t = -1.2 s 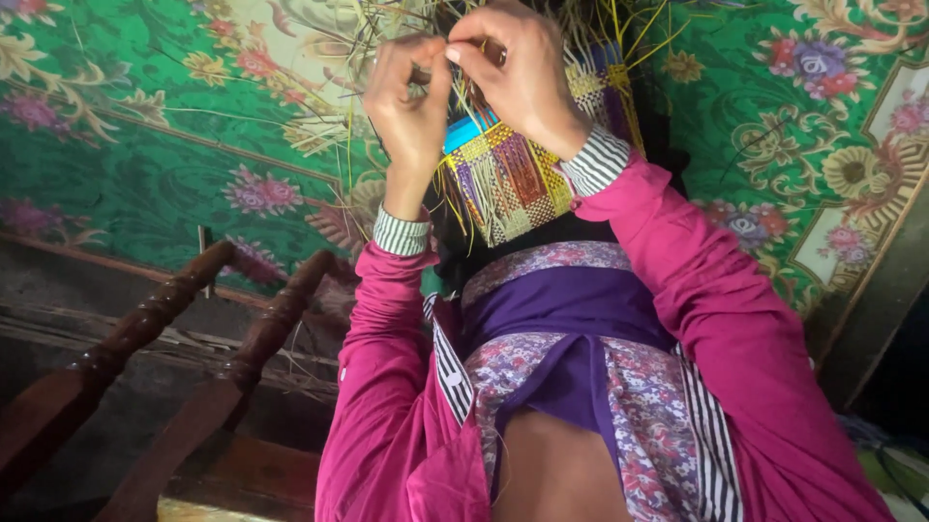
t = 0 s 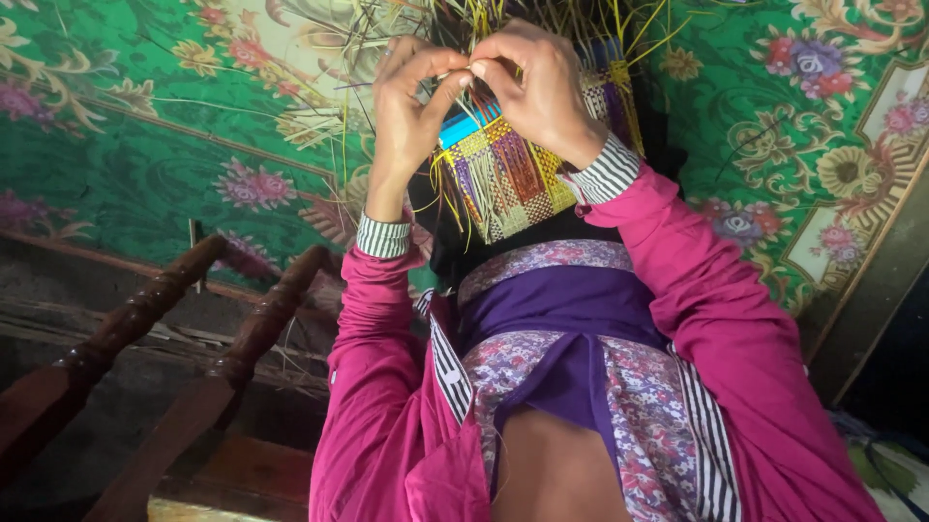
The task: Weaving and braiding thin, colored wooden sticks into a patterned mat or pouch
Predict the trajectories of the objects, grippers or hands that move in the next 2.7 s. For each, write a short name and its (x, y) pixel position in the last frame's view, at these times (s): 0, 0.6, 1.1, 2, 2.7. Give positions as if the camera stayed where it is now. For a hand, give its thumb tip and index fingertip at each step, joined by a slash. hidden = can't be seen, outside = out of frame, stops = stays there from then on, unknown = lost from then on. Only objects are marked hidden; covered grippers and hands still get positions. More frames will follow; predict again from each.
left hand: (472, 73)/(465, 66) (465, 79)/(462, 71) (456, 98)/(458, 94) (462, 107)/(469, 108) (467, 103)/(473, 109)
right hand: (478, 61)/(477, 64) (477, 68)/(475, 75) (471, 114)/(472, 105) (473, 118)/(471, 116) (473, 116)/(475, 114)

